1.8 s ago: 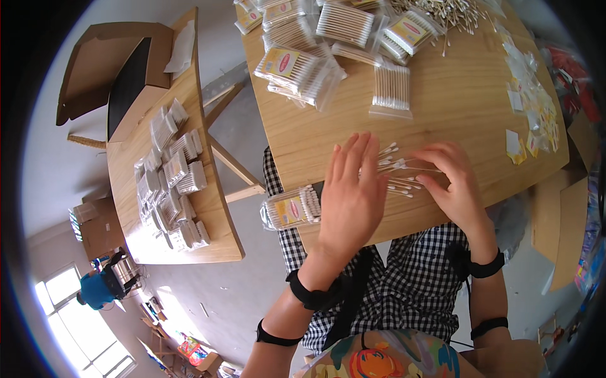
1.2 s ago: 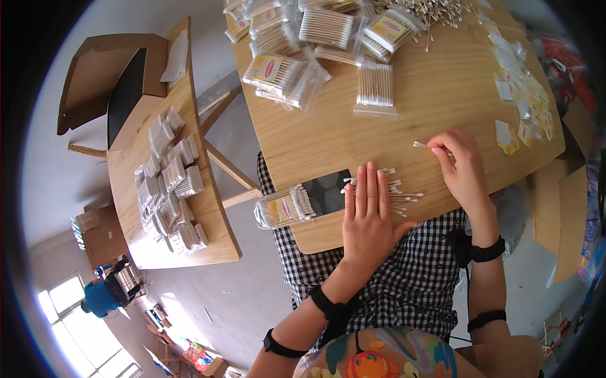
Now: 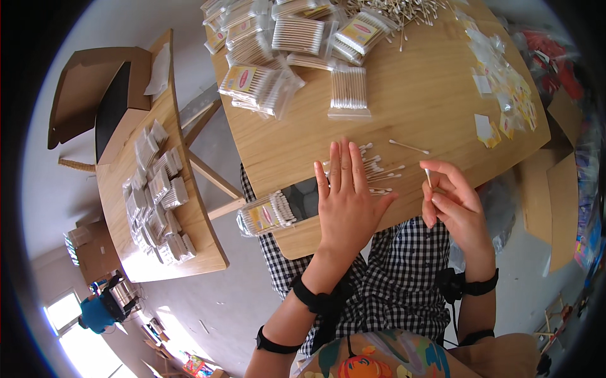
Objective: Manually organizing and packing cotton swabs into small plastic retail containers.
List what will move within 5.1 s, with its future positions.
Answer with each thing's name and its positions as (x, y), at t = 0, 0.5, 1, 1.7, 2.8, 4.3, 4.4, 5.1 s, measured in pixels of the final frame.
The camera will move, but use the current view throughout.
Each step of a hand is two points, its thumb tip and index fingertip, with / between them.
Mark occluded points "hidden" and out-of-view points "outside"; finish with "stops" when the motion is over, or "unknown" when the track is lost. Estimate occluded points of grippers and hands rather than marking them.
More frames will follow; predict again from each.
bunch of loose cotton swabs: (373, 172) (374, 182) (380, 188) (366, 180) (360, 175) stops
left hand: (393, 195)/(353, 145) (394, 217)/(353, 162) (404, 220)/(365, 167) (394, 249)/(367, 191) (329, 211)/(287, 176) (393, 220)/(348, 172) (393, 220)/(348, 172) (342, 196)/(294, 160)
right hand: (434, 197)/(422, 163) (498, 194)/(493, 180) (417, 177)/(409, 167) (411, 186)/(412, 182) (391, 187)/(392, 177) (381, 164)/(376, 157) (379, 164)/(374, 158) (381, 147)/(371, 143)

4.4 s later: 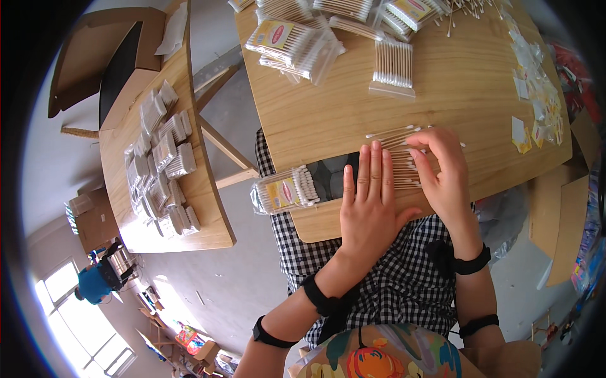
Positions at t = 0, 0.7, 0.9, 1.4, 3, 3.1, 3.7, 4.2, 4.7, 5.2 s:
left hand: (420, 211)/(382, 153) (377, 179)/(329, 131) (364, 160)/(333, 115) (363, 145)/(359, 109) (375, 146)/(370, 137) (375, 145)/(371, 137) (367, 130)/(362, 125) (389, 146)/(381, 110) (412, 183)/(386, 116) (384, 178)/(347, 119)
right hand: (418, 149)/(415, 142) (422, 132)/(414, 126) (419, 124)/(410, 118) (414, 137)/(413, 134) (428, 117)/(429, 116) (429, 115)/(431, 114) (426, 140)/(431, 139) (432, 150)/(435, 147) (431, 147)/(437, 145) (525, 210)/(526, 202)

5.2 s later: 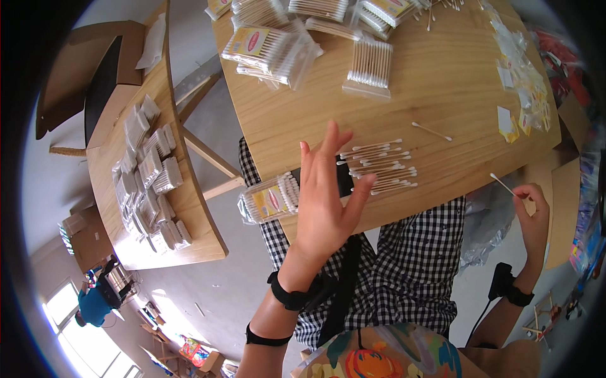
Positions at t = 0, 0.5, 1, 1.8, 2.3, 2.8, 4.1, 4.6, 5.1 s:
left hand: (372, 178)/(330, 122) (333, 175)/(314, 127) (348, 171)/(328, 120) (419, 190)/(375, 128) (399, 201)/(345, 144) (370, 181)/(325, 136) (419, 218)/(380, 151) (420, 203)/(377, 134) (419, 204)/(375, 140)
right hand: (517, 199)/(518, 191) (447, 160)/(429, 125) (435, 159)/(413, 119) (463, 150)/(434, 117) (455, 156)/(425, 118) (447, 159)/(416, 118) (461, 154)/(430, 119) (460, 153)/(429, 120) (433, 154)/(421, 144)

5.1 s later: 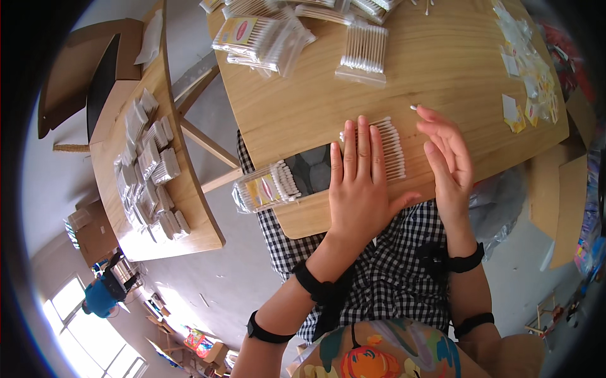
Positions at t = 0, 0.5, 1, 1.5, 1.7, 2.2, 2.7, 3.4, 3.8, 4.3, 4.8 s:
single cotton swab: hidden hidden (395, 169) (503, 186) hidden hidden hidden hidden hidden hidden hidden
left hand: (419, 196)/(370, 128) (418, 186)/(372, 127) (418, 183)/(374, 125) unknown
right hand: (432, 142)/(419, 131) (425, 159)/(419, 169) (413, 166)/(416, 166) (514, 187)/(515, 182) (453, 170)/(448, 165) (421, 159)/(412, 160) (422, 157)/(412, 152) (426, 169)/(417, 175) (431, 166)/(415, 164) (431, 163)/(414, 155) (426, 157)/(412, 149)

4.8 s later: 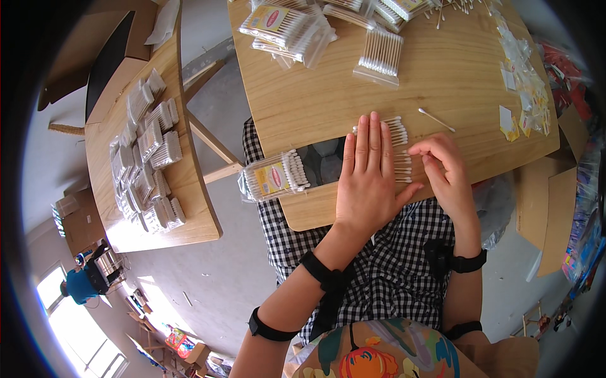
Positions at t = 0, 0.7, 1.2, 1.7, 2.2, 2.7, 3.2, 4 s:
bunch of loose cotton swabs: (395, 151) (395, 151) (395, 158) (396, 161) (398, 163) (384, 165) (352, 163) (335, 160)
small bunch of cotton swabs: hidden hidden hidden (391, 126) (385, 123) (408, 112) stops
right hand: (428, 158)/(415, 150) (425, 154)/(414, 145) (424, 139)/(415, 134) (421, 138)/(413, 132) (400, 121)/(404, 117) (402, 130)/(410, 102) (356, 129)/(348, 94) (339, 129)/(323, 97)

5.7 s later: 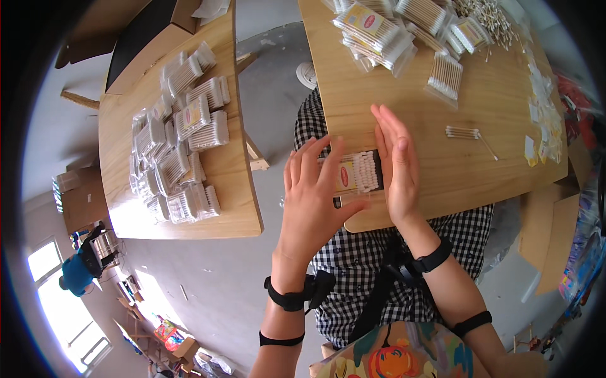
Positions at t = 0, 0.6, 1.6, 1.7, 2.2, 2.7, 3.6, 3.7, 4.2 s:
clear bag of cotton swabs with yellow label: (348, 175) (349, 178) (430, 203) (439, 198) (433, 201) (431, 197) (434, 192) (434, 192) (440, 200)
left hand: (352, 181)/(337, 152) (351, 190)/(347, 159) (439, 208)/(439, 192) (448, 198)/(448, 186) (440, 196)/(442, 186) (434, 195)/(440, 181) (441, 192)/(441, 185) (441, 192)/(441, 185) (446, 198)/(448, 196)
right hand: (401, 138)/(379, 107) (371, 146)/(344, 114) (469, 198)/(435, 180) (471, 193)/(443, 174) (455, 194)/(438, 177) (457, 192)/(439, 173) (481, 180)/(434, 175) stops

